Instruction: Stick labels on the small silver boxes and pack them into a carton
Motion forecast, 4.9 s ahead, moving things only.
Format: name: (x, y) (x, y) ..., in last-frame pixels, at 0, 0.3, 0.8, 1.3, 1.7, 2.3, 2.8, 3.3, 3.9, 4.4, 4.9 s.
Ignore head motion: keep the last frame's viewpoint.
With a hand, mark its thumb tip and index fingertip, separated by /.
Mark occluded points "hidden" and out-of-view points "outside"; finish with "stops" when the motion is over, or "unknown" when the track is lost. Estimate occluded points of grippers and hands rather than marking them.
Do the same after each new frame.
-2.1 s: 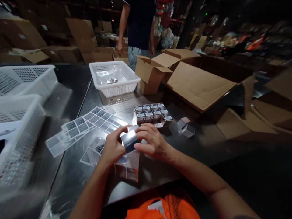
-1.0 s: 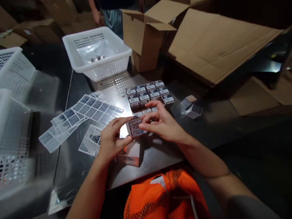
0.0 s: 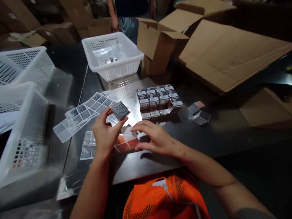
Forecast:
small silver box: (120, 111) (119, 111) (116, 110) (141, 125) (145, 127) (146, 127) (145, 126) (139, 138) (203, 111) (197, 111) (197, 111)
white label backing sheet: (126, 141) (124, 137) (122, 138) (136, 156) (136, 156) (136, 156) (136, 156) (136, 156) (136, 156) (131, 133) (124, 141)
left hand: (125, 116)/(113, 106) (123, 115)/(112, 108) (121, 114)/(109, 106) (137, 131)/(132, 118) (140, 131)/(139, 119) (140, 131)/(138, 120) (141, 131)/(138, 119) (138, 141)/(133, 126) (133, 122)/(130, 114) (120, 110)/(123, 104) (116, 110)/(116, 111)
right hand: (135, 147)/(132, 132) (137, 140)/(126, 136) (136, 148)/(128, 146) (154, 121)/(156, 114) (152, 125)/(159, 109) (151, 123)/(159, 110) (151, 123)/(159, 110) (152, 144)/(145, 115) (199, 118)/(201, 111) (130, 134)/(127, 123) (136, 149)/(134, 148)

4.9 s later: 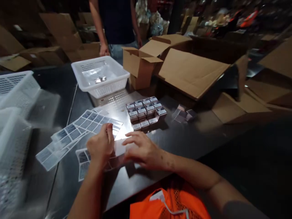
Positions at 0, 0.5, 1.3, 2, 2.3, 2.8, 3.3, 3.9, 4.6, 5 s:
small silver box: (162, 113) (168, 111) (136, 134) (136, 136) (136, 136) (122, 127) (130, 133) (132, 134) (124, 133) (106, 121)
white label backing sheet: (119, 155) (134, 168) (134, 168) (134, 168) (134, 168) (132, 155) (137, 162) (137, 162) (136, 181) (123, 148)
left hand: (109, 125)/(109, 126) (128, 132)/(126, 132) (133, 139)/(134, 127) (134, 139)/(135, 127) (135, 139)/(135, 127) (123, 132)/(117, 122) (130, 136)/(126, 123) (133, 138)/(129, 126) (131, 137)/(122, 124) (115, 125)/(99, 117)
right hand: (130, 159)/(128, 159) (160, 117)/(178, 96) (142, 130)/(142, 122) (141, 132)/(145, 120) (140, 132)/(145, 120) (131, 156)/(132, 138) (138, 134)/(140, 123) (141, 133)/(139, 128) (144, 136)/(146, 129) (142, 139)/(143, 132)

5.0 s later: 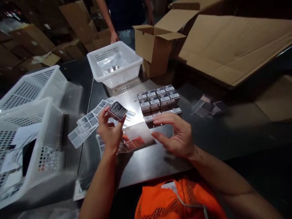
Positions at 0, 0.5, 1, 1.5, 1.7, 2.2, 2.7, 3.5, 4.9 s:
small silver box: (117, 111) (122, 111) (123, 112) (145, 128) (145, 128) (145, 129) (145, 129) (193, 126) (200, 115)
white label backing sheet: (133, 139) (131, 146) (134, 147) (147, 166) (147, 166) (147, 166) (147, 166) (147, 166) (141, 142)
left hand: (125, 116)/(110, 108) (127, 116)/(114, 110) (128, 118)/(117, 109) (145, 134)/(139, 118) (146, 133)/(140, 119) (147, 134)/(139, 119) (146, 134)/(139, 120) (148, 133)/(140, 119) (128, 118)/(127, 121)
right hand: (151, 134)/(152, 126) (140, 143)/(135, 138) (149, 158)/(150, 155) (157, 123)/(161, 111) (156, 125)/(161, 111) (156, 125)/(162, 112) (155, 126)/(162, 112) (195, 131)/(195, 124) (148, 115)/(143, 104)

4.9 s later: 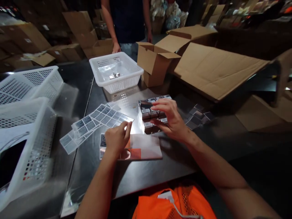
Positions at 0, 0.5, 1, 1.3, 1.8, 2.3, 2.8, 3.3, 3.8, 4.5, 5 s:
small silver box: (146, 113) (147, 116) (142, 127) (148, 131) (148, 132) (149, 132) (146, 131) (128, 120) (126, 118) (133, 122) (150, 131)
white label backing sheet: (141, 148) (143, 166) (157, 159) (157, 159) (157, 159) (157, 159) (157, 159) (135, 150) (130, 150) (149, 154) (151, 162)
left hand: (128, 123)/(127, 126) (138, 126)/(136, 125) (143, 133)/(140, 119) (146, 136)/(144, 123) (145, 137)/(145, 124) (145, 137)/(145, 124) (145, 135)/(143, 123) (131, 124)/(123, 115) (130, 122)/(119, 113) (136, 129)/(127, 118) (144, 137)/(144, 124)
right hand: (151, 120)/(147, 111) (150, 118)/(145, 105) (168, 121)/(173, 114) (155, 129)/(158, 118) (154, 130)/(158, 118) (154, 130)/(159, 118) (152, 126)/(161, 114) (140, 148)/(136, 143) (138, 150)/(135, 140) (162, 131)/(163, 130) (156, 128)/(161, 116)

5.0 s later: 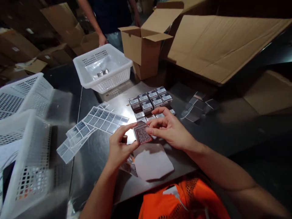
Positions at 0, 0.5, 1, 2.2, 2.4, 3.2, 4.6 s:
small silver box: (142, 133) (143, 133) (143, 133) (164, 145) (186, 124) stops
white label backing sheet: (151, 162) (151, 162) (151, 162) (151, 162) (140, 164) (137, 157) (154, 176)
left hand: (138, 139)/(136, 125) (137, 139)/(137, 125) (139, 139)/(137, 125) (124, 131)/(129, 124) (118, 137)/(124, 128) (112, 126)/(117, 123) (125, 126)/(126, 126)
right hand: (146, 130)/(153, 115) (146, 131)/(153, 115) (144, 130)/(154, 116) (164, 154)/(158, 134) (190, 130)/(188, 121) (137, 148)/(135, 150) (152, 109)/(140, 96)

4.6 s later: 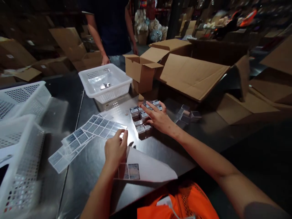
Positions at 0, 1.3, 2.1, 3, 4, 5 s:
small silver box: (145, 116) (143, 136) (143, 136) (116, 125) (144, 138) (142, 147)
white label backing sheet: (145, 168) (145, 168) (145, 168) (130, 148) (159, 180) (159, 180)
left hand: (125, 131)/(125, 132) (140, 141)/(138, 129) (141, 142)/(139, 130) (121, 128)/(109, 123) (141, 145)/(135, 133) (141, 151)/(139, 137)
right hand: (149, 116)/(140, 105) (148, 134)/(151, 121) (146, 132)/(152, 120) (136, 162)/(133, 164) (150, 135)/(153, 122) (152, 149)/(143, 128)

